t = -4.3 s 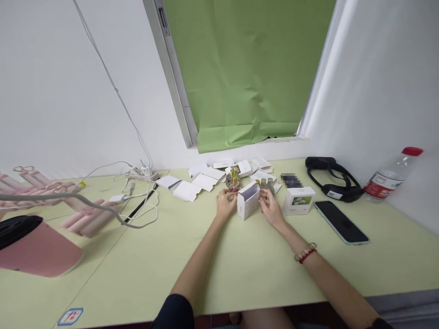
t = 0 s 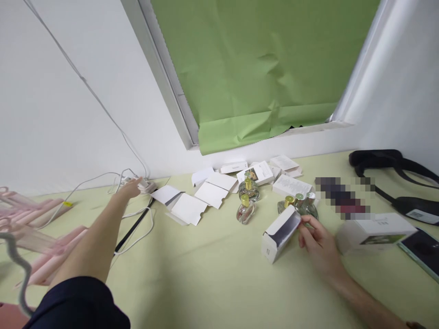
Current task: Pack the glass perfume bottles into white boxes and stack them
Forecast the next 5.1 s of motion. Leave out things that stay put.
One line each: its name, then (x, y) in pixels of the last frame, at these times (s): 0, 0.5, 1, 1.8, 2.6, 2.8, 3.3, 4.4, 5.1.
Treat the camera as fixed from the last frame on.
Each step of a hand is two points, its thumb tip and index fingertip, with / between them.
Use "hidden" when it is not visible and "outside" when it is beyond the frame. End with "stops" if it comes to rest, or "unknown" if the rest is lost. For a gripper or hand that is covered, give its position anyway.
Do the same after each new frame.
white box with red picture: (281, 234) (281, 234) (281, 234) (279, 234) (264, 265) (267, 263) (269, 258) (229, 243) (226, 235)
right hand: (297, 224)/(297, 228) (297, 223)/(296, 227) (297, 224)/(296, 226) (301, 222)/(294, 217) (259, 234)/(260, 245) (259, 243)/(261, 248) (261, 241)/(266, 248) (261, 241)/(254, 227) (262, 238)/(259, 214)

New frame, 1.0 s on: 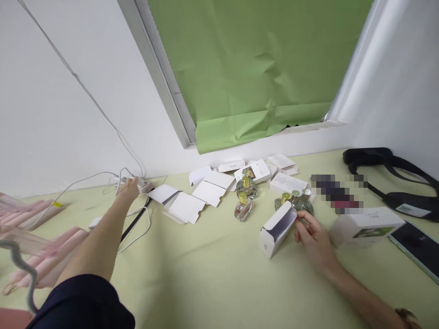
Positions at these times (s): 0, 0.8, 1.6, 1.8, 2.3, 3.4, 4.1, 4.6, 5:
white box with red picture: (278, 230) (276, 230) (262, 260) (265, 259) (266, 254) (228, 239) (224, 232) (230, 231) (224, 230)
left hand: (137, 188)/(139, 180) (206, 184)/(200, 172) (238, 251)/(240, 246) (239, 268)/(248, 268) (219, 250)/(223, 250) (240, 256)/(219, 228) (232, 241)/(219, 226) (230, 231)/(226, 223) (217, 229)/(219, 220)
right hand: (294, 220)/(293, 222) (297, 217)/(290, 213) (257, 231)/(258, 242) (256, 240)/(259, 244) (258, 237)/(264, 245) (259, 237)/(251, 224) (259, 235)/(256, 211) (255, 226)/(258, 200) (253, 226)/(252, 200)

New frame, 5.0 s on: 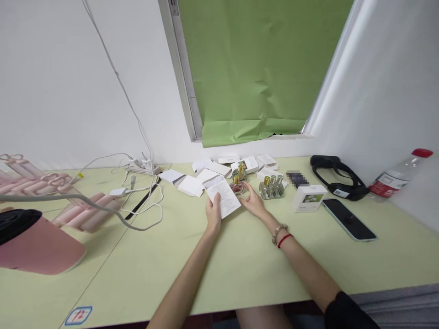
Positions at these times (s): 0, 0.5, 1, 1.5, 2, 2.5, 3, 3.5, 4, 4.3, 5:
white box with red picture: (223, 196) (220, 197) (225, 197) (234, 198) (241, 201) (242, 202) (242, 201) (243, 202) (242, 203) (244, 201) (243, 205)
pink glass perfume bottle with gold top: (239, 186) (238, 189) (246, 193) (261, 189) (251, 195) (248, 196) (248, 197) (248, 198) stops
left hand: (219, 192)/(219, 191) (208, 191)/(214, 191) (222, 194)/(221, 195) (228, 197)/(229, 191) (237, 203)/(238, 195) (239, 205)/(238, 194) (240, 205)/(239, 194) (238, 204)/(240, 195) (238, 205)/(236, 193) (238, 208)/(241, 195) (232, 204)/(232, 195)
right hand: (242, 199)/(243, 181) (240, 197)/(242, 186) (242, 196)/(244, 181) (256, 188)/(260, 180) (246, 196)/(241, 194) (247, 196)/(248, 180) (243, 194)/(240, 189) (244, 196)/(241, 195) (246, 197)/(242, 195) (254, 193)/(245, 189) (258, 192)/(251, 187)

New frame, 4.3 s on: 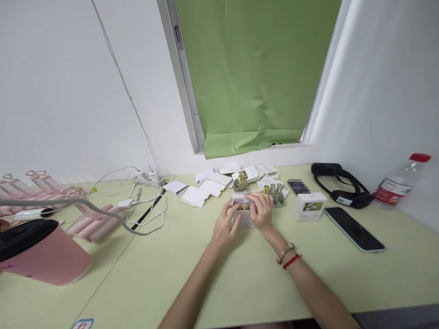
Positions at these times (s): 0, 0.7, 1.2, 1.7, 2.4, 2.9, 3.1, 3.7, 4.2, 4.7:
left hand: (239, 217)/(241, 204) (233, 214)/(233, 204) (232, 213)/(235, 205) (233, 216)/(239, 207) (236, 218)/(241, 210) (237, 219)/(240, 209) (236, 218)/(240, 209) (239, 219)/(243, 210) stops
right hand: (253, 202)/(245, 198) (257, 200)/(251, 196) (251, 204)/(250, 201) (248, 204)/(251, 202) (256, 199)/(252, 190) (254, 202)/(247, 202) (253, 206)/(246, 206) (252, 209)/(242, 208) (253, 205)/(247, 202) (253, 207)/(244, 209)

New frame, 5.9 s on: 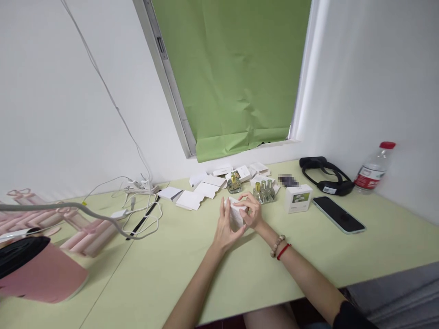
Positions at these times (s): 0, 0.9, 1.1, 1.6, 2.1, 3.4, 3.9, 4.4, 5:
white box with red picture: (236, 215) (257, 222) (272, 223) (274, 216) (268, 214) (303, 202) (299, 201) stops
left hand: (244, 224)/(229, 198) (239, 227)/(238, 214) (238, 226)/(238, 215) (238, 225)/(239, 215) (237, 225)/(238, 215) (238, 226)/(239, 217) (236, 225)/(238, 217) (230, 222)/(233, 215) (238, 199)/(246, 195)
right hand: (239, 209)/(234, 206) (251, 239)/(254, 208) (272, 244)/(273, 215) (271, 235)/(273, 215) (269, 235)/(267, 205) (299, 220)/(314, 213) (268, 224)/(259, 213) (249, 215)/(239, 214) (248, 214)/(242, 209)

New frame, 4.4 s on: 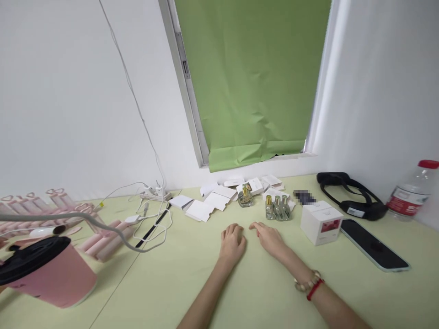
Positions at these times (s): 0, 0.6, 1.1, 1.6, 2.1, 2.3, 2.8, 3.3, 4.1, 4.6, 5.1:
white box with yellow-brown picture: (252, 186) (252, 186) (253, 182) (252, 181) (252, 181) (254, 177) (264, 178) (270, 179) (253, 187) (249, 215) (246, 215)
left hand: (241, 238)/(244, 231) (250, 213)/(259, 210) (261, 199)/(261, 196) (261, 198)/(258, 194) (261, 197)/(258, 188) (261, 197)/(261, 185) (260, 195)/(269, 185) (258, 197)/(268, 188) (249, 203)/(247, 194) (246, 223)/(238, 213) (245, 222)/(233, 212)
right hand: (262, 233)/(251, 230) (260, 231)/(254, 224) (260, 238)/(250, 226) (259, 235)/(251, 226) (258, 235)/(250, 226) (257, 234)/(249, 227) (256, 233)/(249, 230) (256, 234)/(249, 228) (250, 233)/(240, 236) (259, 223)/(257, 204) (260, 222)/(259, 210)

